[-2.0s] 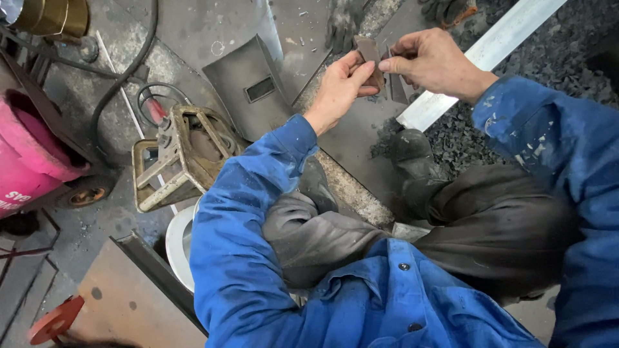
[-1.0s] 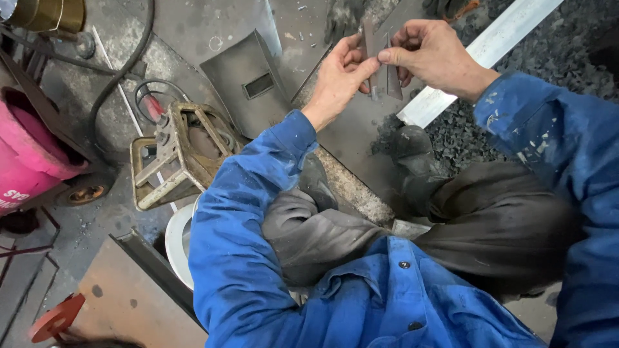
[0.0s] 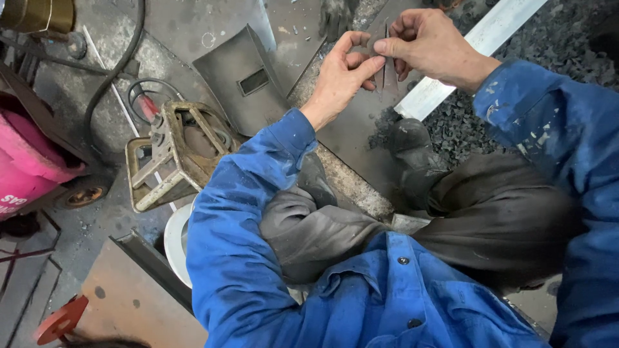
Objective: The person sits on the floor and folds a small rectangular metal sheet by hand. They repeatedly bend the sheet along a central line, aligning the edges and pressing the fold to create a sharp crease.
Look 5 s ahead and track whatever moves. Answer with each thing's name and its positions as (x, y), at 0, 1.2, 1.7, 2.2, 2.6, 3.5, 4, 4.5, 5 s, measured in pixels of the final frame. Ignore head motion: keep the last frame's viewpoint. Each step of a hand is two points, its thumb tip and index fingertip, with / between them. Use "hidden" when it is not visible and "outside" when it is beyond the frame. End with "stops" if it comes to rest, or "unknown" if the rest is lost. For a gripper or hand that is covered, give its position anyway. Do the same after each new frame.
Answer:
small triangular steel plate: (377, 56) (379, 57) (377, 55) (375, 53) (371, 52) (373, 43) stops
small triangular steel plate: (390, 65) (394, 65) (391, 65) (390, 63) (385, 73) (387, 36) stops
left hand: (380, 61)/(372, 40) (387, 66)/(378, 52) (382, 68)/(375, 56) (383, 67)/(374, 49) (377, 65)/(370, 48) (377, 57)/(373, 45) (379, 60)/(375, 47) (380, 58)/(373, 44) (380, 58)/(375, 49)
right hand: (381, 45)/(392, 48) (381, 40)/(390, 46) (386, 43)/(384, 38) (389, 40)/(389, 23) (394, 73)/(384, 58) (386, 45)/(391, 48) (387, 46)/(387, 49) (388, 44)/(391, 50) (386, 45)/(391, 53)

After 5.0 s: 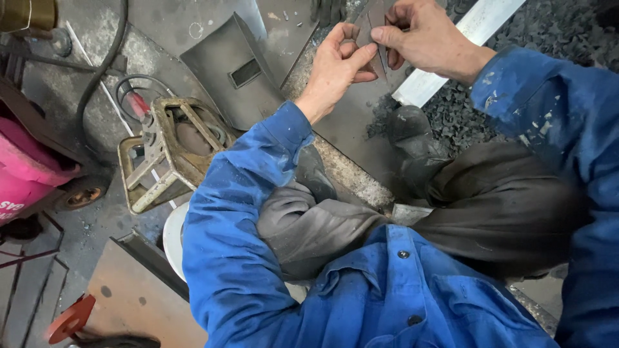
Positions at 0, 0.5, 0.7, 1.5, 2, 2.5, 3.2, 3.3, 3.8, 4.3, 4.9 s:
small triangular steel plate: (364, 33) (363, 34) (363, 34) (366, 42) (360, 26) (361, 27) (380, 39) (381, 41) (379, 48) (376, 56) (369, 60)
small triangular steel plate: (377, 20) (374, 20) (373, 20) (368, 26) (362, 13) (366, 15) (376, 24) (376, 25) (382, 31) (382, 42) (392, 68)
left hand: (372, 45)/(366, 35) (369, 44)/(370, 29) (367, 41)/(369, 29) (357, 31)/(361, 17) (344, 19)/(348, 1) (352, 26)/(355, 9) (362, 30)/(368, 12) (364, 31)/(371, 13) (365, 35)/(370, 17) (364, 36)/(371, 23) (366, 36)/(372, 32)
right hand: (377, 30)/(383, 39) (378, 30)/(382, 36) (376, 31)/(380, 34) (376, 39)/(378, 28) (379, 37)/(387, 24) (388, 35)/(395, 21) (403, 9)/(390, 8) (401, 16)/(387, 9) (391, 41)/(395, 24) (389, 51)/(391, 37) (385, 57)/(388, 47)

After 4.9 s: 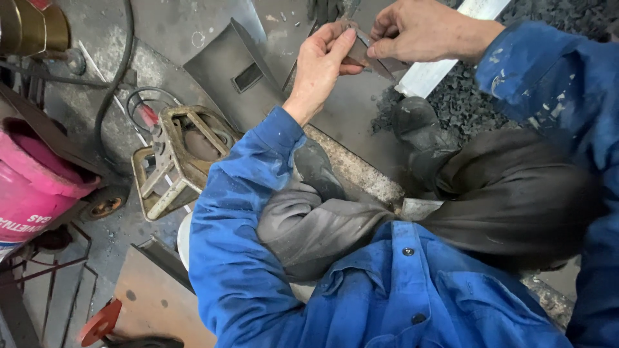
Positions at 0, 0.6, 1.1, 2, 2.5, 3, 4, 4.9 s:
small triangular steel plate: (356, 55) (355, 54) (354, 64) (358, 69) (364, 67) (366, 63) (363, 26) (362, 38)
small triangular steel plate: (381, 61) (368, 46) (366, 54) (361, 44) (365, 45) (366, 41) (380, 2) (374, 15)
left hand: (349, 32)/(357, 27) (347, 35)/(350, 28) (348, 43)/(351, 42) (354, 56)/(357, 47) (355, 54)/(359, 42) (357, 52)/(358, 32) (352, 49)/(350, 18) (366, 49)/(361, 35)
right hand: (372, 51)/(375, 41) (374, 61)/(381, 44) (370, 68)/(376, 48) (364, 54)/(369, 37) (365, 52)/(370, 46) (367, 45)/(366, 36) outside (379, 6)/outside

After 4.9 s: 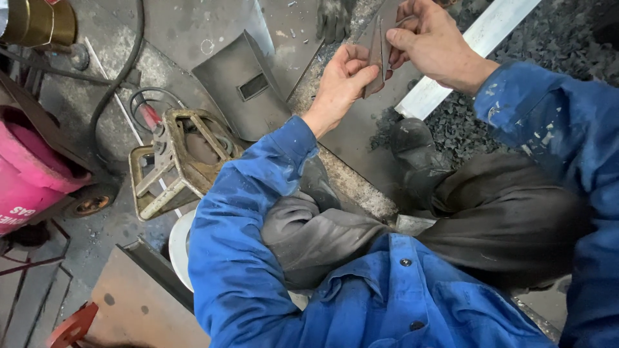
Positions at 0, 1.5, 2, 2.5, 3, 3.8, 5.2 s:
small triangular steel plate: (372, 58) (367, 81) (365, 88) (352, 71) (354, 77) (354, 79) (348, 78)
small triangular steel plate: (386, 39) hidden (376, 71) (364, 62) (362, 69) (366, 73) (360, 71)
left hand: (375, 68)/(372, 55) (368, 56)/(363, 45) (363, 65)/(349, 46) (348, 53)/(352, 44) (346, 60)/(355, 46) (350, 64)/(355, 62) (338, 62)/(351, 60)
right hand: (391, 31)/(388, 21) (373, 81)/(361, 73) (376, 85)/(376, 62) (371, 77)/(369, 62) (362, 86)/(364, 79) (362, 84)/(374, 77) (363, 90)/(369, 76)

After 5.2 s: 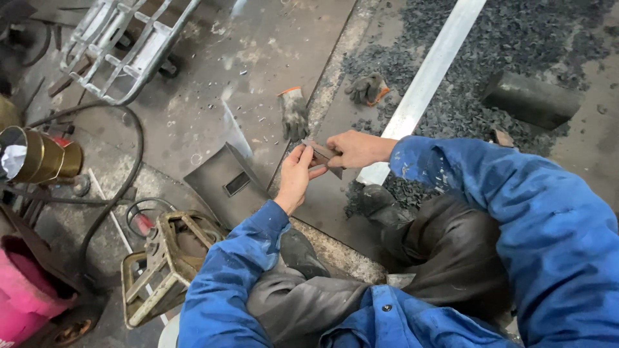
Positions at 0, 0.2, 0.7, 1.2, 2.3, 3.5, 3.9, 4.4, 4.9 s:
small triangular steel plate: (318, 159) (319, 157) (322, 157) (324, 167) (335, 164) (336, 146) (324, 146) stops
small triangular steel plate: (326, 152) (326, 150) (331, 153) (330, 162) (343, 149) (339, 140) (329, 141) stops
left hand: (308, 148)/(318, 145) (308, 148)/(318, 146) (316, 153)/(319, 148) (332, 171)/(329, 165) (331, 152)/(328, 160) (322, 143)/(324, 143) (318, 143)/(318, 143) stops
right hand: (331, 165)/(335, 155) (329, 163)/(334, 153) (338, 161)/(338, 150) (339, 169)/(336, 158) (343, 162)/(341, 155) (347, 155)/(343, 139) (345, 153)/(339, 138) stops

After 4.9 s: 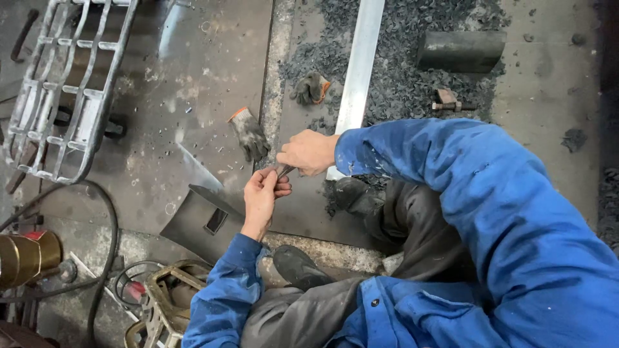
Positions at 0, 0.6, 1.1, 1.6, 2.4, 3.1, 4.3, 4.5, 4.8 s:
small triangular steel plate: (281, 173) (261, 160) (240, 146) (258, 168) (256, 169) (255, 171) (263, 169) stops
small triangular steel plate: (286, 167) hidden hidden (256, 156) (260, 161) (264, 165) (261, 159) (250, 148) (252, 149)
left hand: (272, 171)/(278, 170) (283, 172)/(273, 171) (248, 159)/(259, 165) (269, 176)/(278, 177) (236, 188)/(240, 199) (244, 168)/(243, 164) (269, 169)/(260, 165) stops
right hand: (300, 170)/(289, 160) (300, 173)/(287, 166) (256, 132)/(263, 124) (258, 164)/(255, 156) (249, 187)/(246, 178) (248, 157)/(243, 149) (247, 151)/(245, 146) (251, 153)/(245, 147) (254, 155)/(248, 147)

